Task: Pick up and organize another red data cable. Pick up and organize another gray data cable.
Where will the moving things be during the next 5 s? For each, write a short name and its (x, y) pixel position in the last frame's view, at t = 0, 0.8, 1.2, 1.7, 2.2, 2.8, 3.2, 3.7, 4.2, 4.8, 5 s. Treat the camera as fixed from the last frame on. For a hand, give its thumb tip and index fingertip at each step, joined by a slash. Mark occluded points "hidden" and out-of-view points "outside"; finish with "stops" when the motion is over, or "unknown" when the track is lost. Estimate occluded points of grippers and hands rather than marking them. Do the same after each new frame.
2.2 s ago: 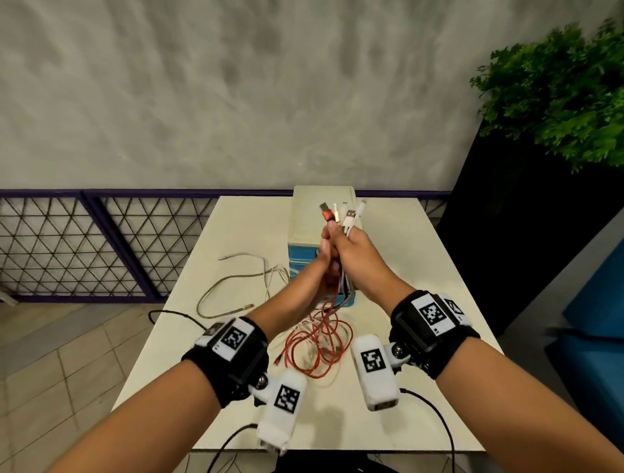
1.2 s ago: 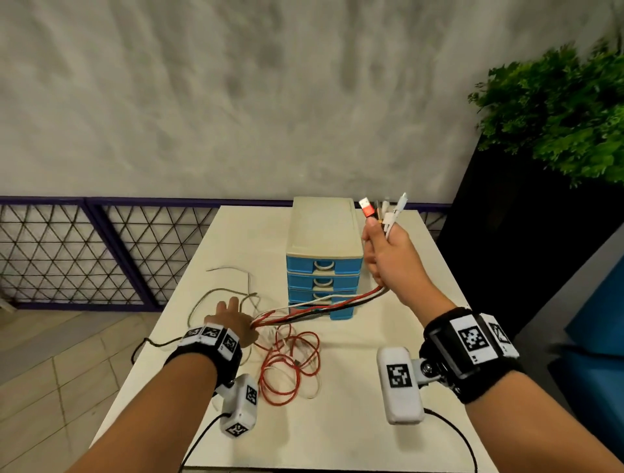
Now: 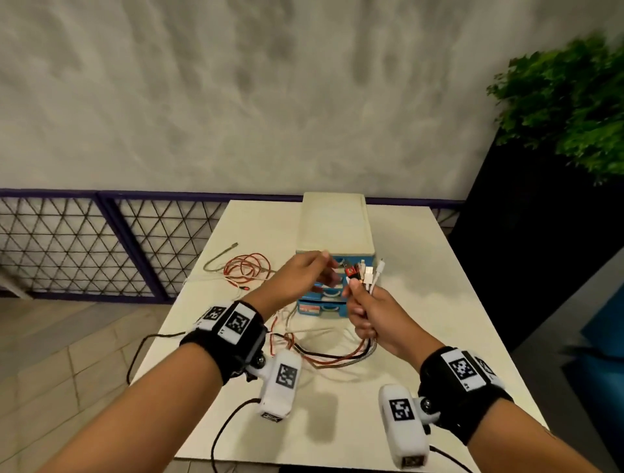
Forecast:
bundle of red, white, gray and black data cables: (343, 356) (346, 349) (348, 342) (371, 290) (374, 282) (379, 289) (368, 306) (349, 320) stops
left hand: (330, 254)/(340, 271) (358, 269)/(363, 249) (354, 261)/(348, 258) (381, 303)/(375, 323) (384, 295)/(383, 317) (372, 303)/(357, 332) (334, 317)/(317, 338) (324, 284)/(315, 305) (330, 288)/(313, 302) (340, 280)/(336, 286) (338, 278)/(331, 274)
right hand: (352, 277)/(345, 297) (330, 290)/(345, 304) (332, 279)/(339, 291) (361, 229)/(354, 250) (370, 243)/(360, 244) (387, 234)/(375, 253) (409, 231)/(394, 247) (359, 255)/(361, 273) (356, 269)/(342, 280) (340, 284)/(320, 292) (336, 288)/(320, 299)

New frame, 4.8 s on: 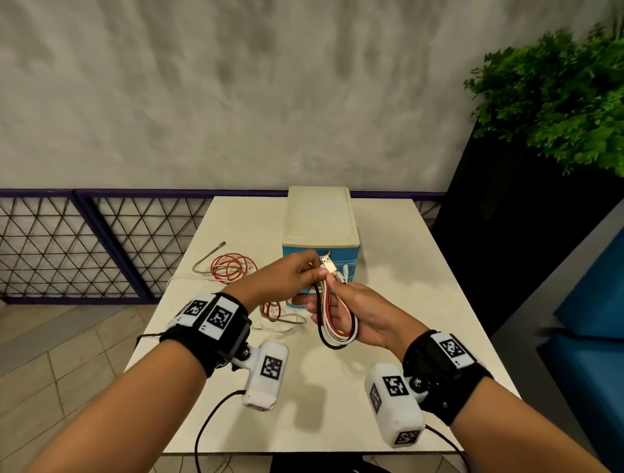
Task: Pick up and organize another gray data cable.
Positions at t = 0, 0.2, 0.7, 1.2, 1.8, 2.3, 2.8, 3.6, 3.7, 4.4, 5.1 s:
bundle of red, white, gray and black data cables: (335, 310) (337, 311) (334, 276) (336, 264) (331, 276) (332, 268) (345, 288) (349, 285) (353, 286) (359, 284) (372, 289)
left hand: (326, 271)/(322, 277) (325, 268)/(318, 265) (295, 300)/(297, 295) (259, 311)/(275, 309) (320, 258)/(313, 294) (309, 274)/(307, 303) (347, 293)/(342, 302) (343, 336)/(336, 350) (340, 340)/(330, 348) (325, 343)/(335, 322) (321, 306)/(311, 333)
right hand: (327, 275)/(307, 283) (322, 278)/(307, 289) (345, 269)/(340, 281) (351, 254)/(345, 268) (331, 266)/(331, 285) (346, 261)/(341, 273) (339, 246)/(329, 272) (356, 236)/(347, 253) (363, 232)/(355, 251) (357, 226)/(356, 249) (373, 231)/(372, 249)

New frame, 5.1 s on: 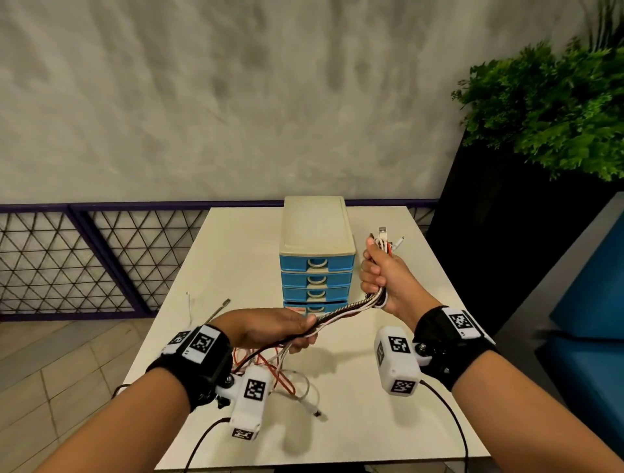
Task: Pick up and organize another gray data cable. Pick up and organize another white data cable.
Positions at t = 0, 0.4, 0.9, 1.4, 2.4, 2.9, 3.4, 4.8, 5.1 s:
bundle of red, white, gray and black data cables: (369, 295) (354, 301) (341, 319) (343, 320) (349, 318) (353, 305) (353, 305) (352, 292) (353, 294)
left hand: (319, 314)/(309, 341) (320, 299)/(314, 305) (314, 299)/(320, 298) (309, 317)/(304, 297) (283, 347)/(285, 309) (317, 323)/(308, 331) (297, 285)/(298, 307) (355, 316)/(338, 320) (324, 349)/(313, 357)
right hand: (368, 239)/(368, 257) (338, 265)/(337, 280) (321, 286)/(300, 307) (321, 321)/(315, 323) (342, 322)/(338, 327) (335, 306)/(329, 314) (334, 281)/(330, 299) (349, 253)/(347, 274) (354, 245)/(354, 267)

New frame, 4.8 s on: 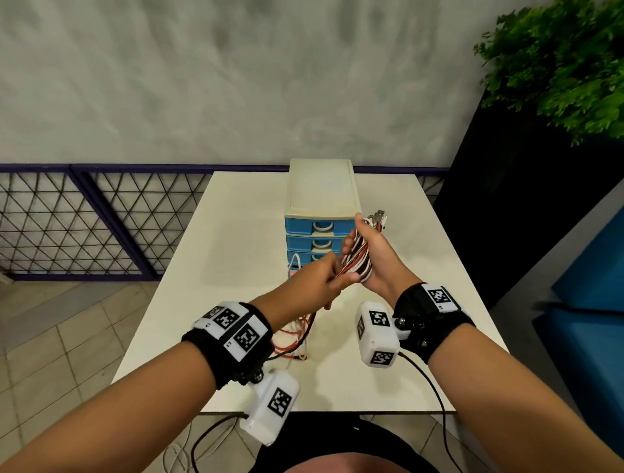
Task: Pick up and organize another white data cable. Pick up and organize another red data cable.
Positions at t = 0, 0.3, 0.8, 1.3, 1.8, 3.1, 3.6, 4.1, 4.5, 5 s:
bundle of red, white, gray and black data cables: (358, 254) (359, 256) (365, 259) (357, 264) (365, 259) (344, 286) (361, 265) (362, 254) (346, 267) (359, 255)
left hand: (360, 276)/(343, 280) (328, 308)/(317, 316) (274, 311)/(271, 307) (260, 289)/(272, 268) (336, 269)/(320, 313) (332, 269)/(323, 266) (284, 276)/(279, 279) (270, 296)/(264, 282) (324, 283)/(328, 273) (299, 242)/(301, 266)
right hand: (357, 215)/(353, 235) (362, 207)/(362, 228) (362, 204)/(370, 228) (339, 223)/(344, 236) (357, 209)/(365, 230) (321, 257)/(313, 276) (335, 259)/(342, 259) (339, 246)/(341, 246) (319, 270)/(325, 268) (332, 243)/(343, 258)

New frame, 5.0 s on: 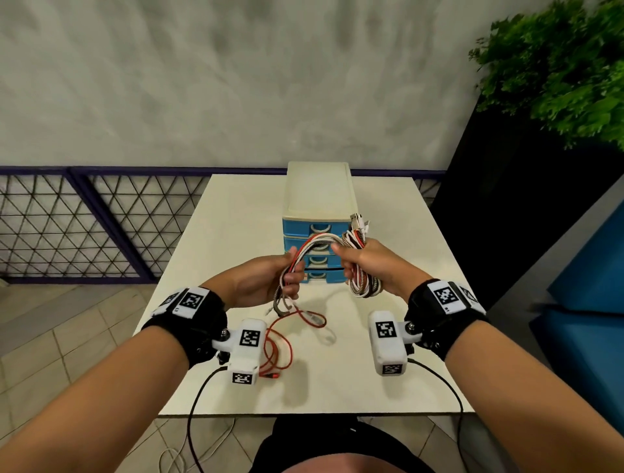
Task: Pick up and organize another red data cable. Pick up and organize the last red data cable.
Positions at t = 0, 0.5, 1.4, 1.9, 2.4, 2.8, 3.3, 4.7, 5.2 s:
bundle of red, white, gray and black data cables: (356, 257) (347, 261) (351, 252) (366, 252) (361, 273) (345, 289) (337, 291) (348, 266) (365, 253)
left hand: (296, 244)/(298, 268) (347, 254)/(340, 268) (344, 277)/(334, 280) (331, 291)/(316, 322) (319, 299)/(312, 303) (327, 294)/(317, 274) (319, 295)/(311, 262) (340, 273)/(335, 289) (307, 308)/(307, 323)
right hand: (329, 245)/(339, 260) (340, 219)/(317, 251) (339, 230)/(337, 239) (357, 220)/(363, 229) (336, 257)/(343, 264) (318, 269)/(313, 279) (307, 289)/(304, 285) (331, 259)/(332, 256) (350, 242)/(346, 249)

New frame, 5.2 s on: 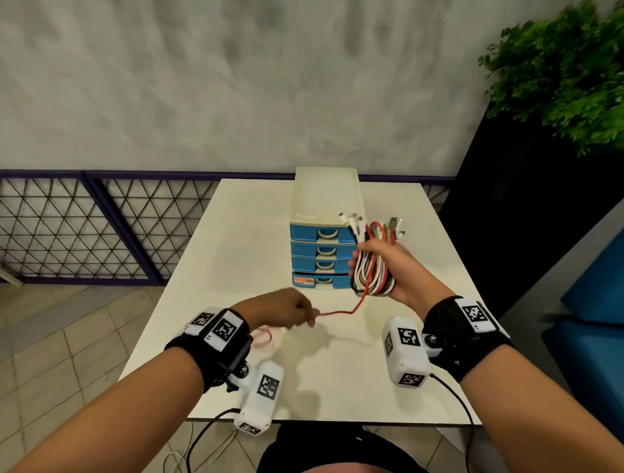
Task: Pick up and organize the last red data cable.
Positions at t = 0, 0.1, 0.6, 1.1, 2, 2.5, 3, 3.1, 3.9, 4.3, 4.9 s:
bundle of red, white, gray and black data cables: (372, 258) (364, 270) (354, 281) (349, 293) (356, 303) (362, 308) (358, 299) (355, 303) (373, 276) (363, 279) (374, 265)
left hand: (314, 313)/(313, 328) (317, 288)/(319, 301) (320, 261)/(323, 278) (340, 281)/(346, 284) (330, 316)/(333, 321) (325, 298)/(311, 315) (330, 304)/(339, 304) (339, 304)/(344, 306) (308, 330)/(313, 345) (310, 333)/(311, 333) (288, 336)/(291, 337)
right hand: (357, 248)/(353, 254) (347, 263)/(345, 262) (338, 274)/(338, 269) (327, 262)/(327, 276) (336, 296)/(334, 295) (343, 309)/(342, 309) (336, 280)/(337, 282) (330, 276)/(327, 283) (360, 274)/(365, 264) (348, 278)/(351, 269) (363, 262)/(362, 255)

